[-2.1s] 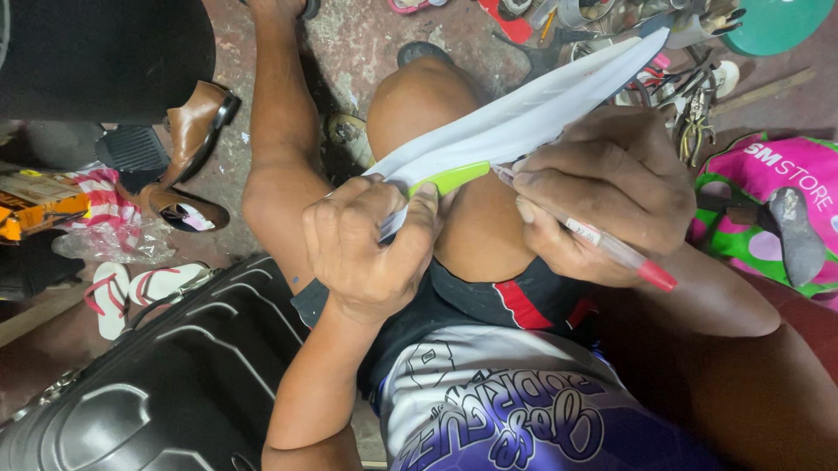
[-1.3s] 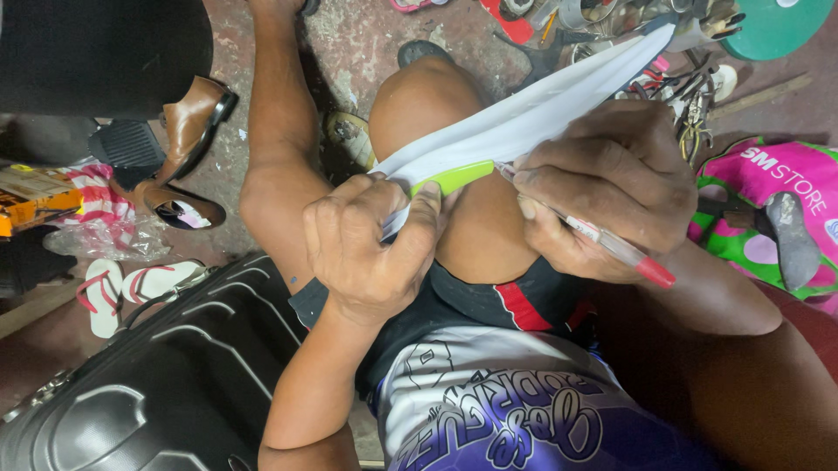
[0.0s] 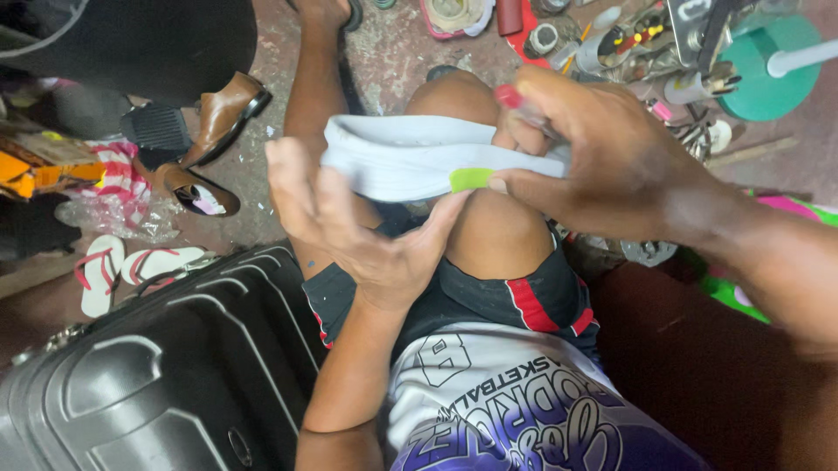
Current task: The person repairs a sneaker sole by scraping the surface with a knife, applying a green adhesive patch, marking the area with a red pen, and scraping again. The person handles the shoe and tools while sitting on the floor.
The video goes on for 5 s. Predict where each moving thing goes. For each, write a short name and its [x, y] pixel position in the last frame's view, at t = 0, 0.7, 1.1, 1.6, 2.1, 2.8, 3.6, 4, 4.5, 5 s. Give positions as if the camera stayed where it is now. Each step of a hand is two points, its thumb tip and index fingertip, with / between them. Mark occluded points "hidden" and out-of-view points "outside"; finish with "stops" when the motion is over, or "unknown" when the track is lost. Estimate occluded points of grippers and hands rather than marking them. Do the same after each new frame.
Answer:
white sneaker sole with dark tread: [439, 160] [385, 235] [380, 274] [375, 277] [406, 274] [437, 260] [440, 251] [438, 255] [439, 252] [441, 248]
lime green patch: [471, 179] [400, 261] [386, 291] [373, 291] [408, 293] [436, 274] [434, 265] [432, 265] [435, 260] [437, 257]
red pen: [526, 113] [466, 204] [436, 262] [508, 282] [435, 238] [473, 231] [562, 212] [539, 277] [520, 278] [520, 285]
left hand: [465, 180]/[332, 164] [379, 277]/[389, 203] [357, 292]/[397, 223] [336, 294]/[394, 239] [372, 291]/[410, 228] [421, 271]/[411, 197] [440, 263]/[405, 189] stops
right hand: [507, 185]/[546, 140] [410, 280]/[445, 254] [393, 314]/[417, 296] [457, 281]/[445, 276] [410, 278]/[403, 249] [443, 259]/[455, 253] [541, 219]/[506, 226] [474, 263]/[481, 252] [461, 257]/[468, 249] [462, 261]/[474, 253]

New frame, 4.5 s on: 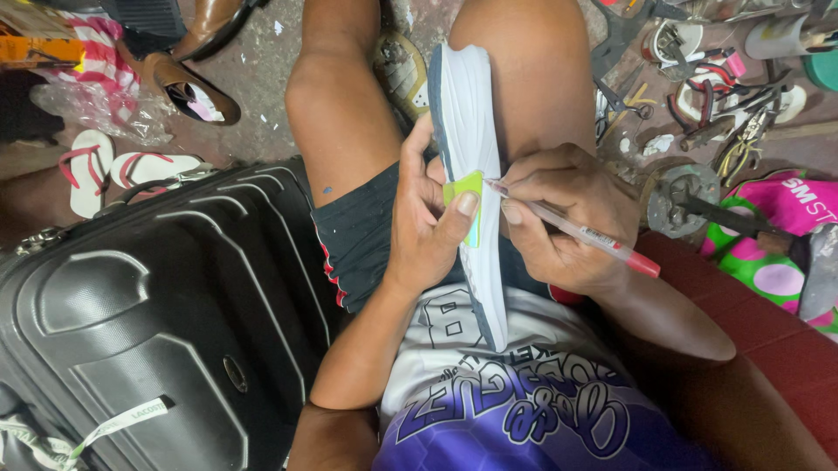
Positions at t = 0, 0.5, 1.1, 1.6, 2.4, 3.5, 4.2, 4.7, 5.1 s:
lime green patch: [465, 199] [468, 196] [470, 207] [470, 208] [472, 211] [477, 211] [480, 207] [475, 209] [472, 212]
red pen: [574, 229] [572, 237] [594, 228] [589, 225] [613, 191] [610, 202] [609, 197] [613, 179] [621, 205]
left hand: [473, 197]/[432, 113] [478, 195]/[432, 112] [486, 200]/[416, 111] [489, 204]/[422, 112] [484, 209]/[428, 115] [491, 209]/[432, 113] [496, 208]/[433, 113] [486, 212]/[436, 114] [480, 218]/[438, 110]
right hand: [503, 197]/[515, 187] [504, 201]/[522, 193] [511, 201]/[517, 195] [505, 197]/[514, 190] [528, 192]/[525, 203] [510, 191]/[526, 186] [513, 189]/[531, 178] [520, 182]/[535, 165] [522, 203]/[525, 207]

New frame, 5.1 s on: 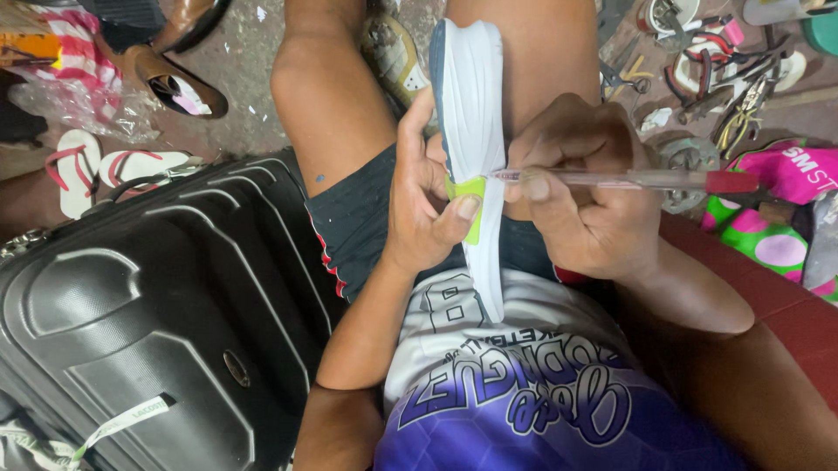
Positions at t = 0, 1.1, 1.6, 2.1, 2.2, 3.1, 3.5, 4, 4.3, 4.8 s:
white sneaker sole with dark tread: [474, 164] [463, 177] [466, 182] [472, 188] stops
lime green patch: [467, 195] [459, 204] [457, 213] [464, 215] [461, 214] [458, 221] [461, 221] stops
red pen: [622, 178] [580, 147] [549, 170] [547, 182] [562, 176] [602, 231] [604, 231] [607, 227] [609, 230] [606, 239]
left hand: [475, 200]/[428, 90] [468, 208]/[410, 103] [476, 213]/[409, 111] [479, 210]/[408, 94] [474, 213]/[407, 97] [467, 225]/[399, 102] [471, 223]/[406, 103] [476, 221]/[414, 103] stops
right hand: [518, 181]/[521, 186] [538, 156]/[530, 139] [485, 195]/[498, 196] [504, 196]/[498, 197] [520, 186]/[500, 194] [517, 217]/[515, 208] [517, 212]/[513, 209] [523, 211]/[521, 204] [530, 214]/[521, 215] [529, 213]/[531, 196]

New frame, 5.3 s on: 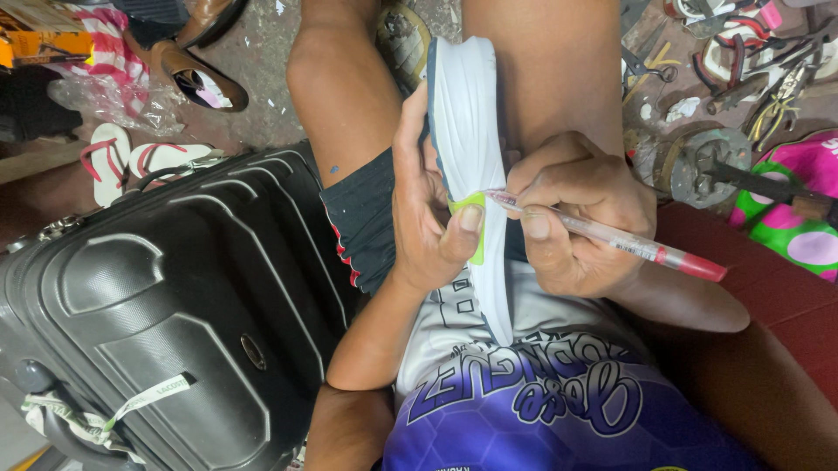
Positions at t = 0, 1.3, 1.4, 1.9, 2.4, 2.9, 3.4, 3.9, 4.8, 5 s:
white sneaker sole with dark tread: [473, 183] [459, 173] [452, 169] [452, 164] [461, 143] [457, 162] [474, 238] [481, 228] outside outside
lime green patch: [469, 209] [459, 203] [452, 196] [445, 183] [407, 166] [393, 217] [426, 289] [434, 279] [417, 96] hidden
red pen: [608, 235] [655, 177] [555, 169] [519, 186] [534, 159] [537, 144] [514, 179] [611, 185] [649, 37] outside
left hand: [480, 210]/[421, 94] [461, 196]/[408, 81] [454, 189]/[397, 84] [460, 178]/[395, 91] [386, 156]/[418, 127] [381, 164]/[397, 119] [455, 275]/[435, 166] [457, 245]/[415, 172] [421, 60]/[419, 40] [453, 33]/[452, 17]
right hand: [522, 207]/[528, 191] [566, 168]/[543, 161] [519, 184]/[509, 182] [480, 206]/[495, 225] [494, 189]/[496, 207] [512, 193]/[522, 208] [532, 255]/[551, 259] [627, 238]/[587, 219] outside outside

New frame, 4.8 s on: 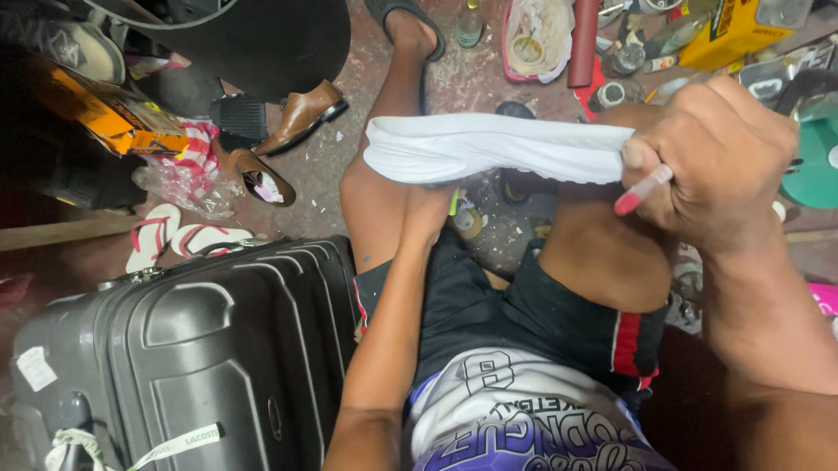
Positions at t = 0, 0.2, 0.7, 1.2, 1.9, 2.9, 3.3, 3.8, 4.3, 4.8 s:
white sneaker sole with dark tread: [498, 147] [485, 129] [492, 114] [514, 119] [540, 125] [449, 66] [415, 59] [458, 82] [426, 87] [440, 97]
red pen: [643, 191] [618, 150] [623, 142] [606, 134] hidden [604, 191] [590, 179] [575, 165] stops
left hand: [460, 177]/[458, 161] [483, 154]/[482, 143] [489, 121]/[489, 112] [389, 67]/[433, 60] [469, 180]/[450, 154] [443, 146]/[433, 129] [436, 146]/[405, 117] [461, 137]/[445, 120] [440, 135]/[424, 129] [439, 145]/[426, 132]
right hand: [627, 136]/[658, 151] [598, 102]/[629, 117] [600, 90]/[615, 101] [598, 105]/[619, 100] [645, 94]/[659, 92] [590, 178]/[583, 188] [597, 188]/[608, 197] [606, 201]/[615, 218] [577, 211]/[584, 215] [516, 213]/[515, 206]

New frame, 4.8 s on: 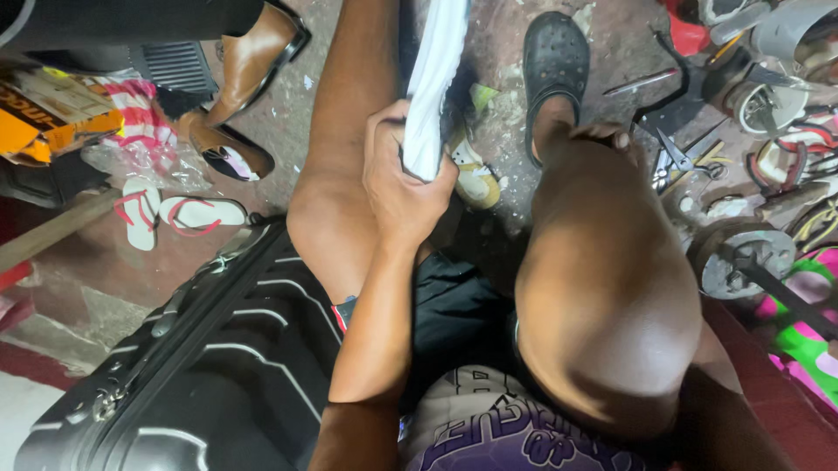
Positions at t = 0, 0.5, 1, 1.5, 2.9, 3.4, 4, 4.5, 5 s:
white sneaker sole with dark tread: [439, 65] [399, 9] [427, 16] [425, 21] [456, 194] [442, 354] [497, 410] [475, 373] [431, 420]
wide-bladed knife: hidden hidden hidden hidden hidden [694, 202] [745, 431] [643, 424] [650, 444]
left hand: [441, 151]/[418, 136] [416, 158]/[400, 128] [428, 155]/[410, 124] [429, 155]/[410, 122] [490, 304]/[433, 277] [494, 432]/[405, 401] outside/[465, 403] outside/[487, 433] outside/[460, 445]
right hand: [551, 232]/[551, 202] [623, 241]/[624, 187] [600, 197]/[607, 169] [677, 196]/[679, 195] [602, 237]/[590, 240] [716, 189]/[682, 204] [696, 456]/[666, 427] [528, 422]/[596, 414] [554, 446]/[604, 427]

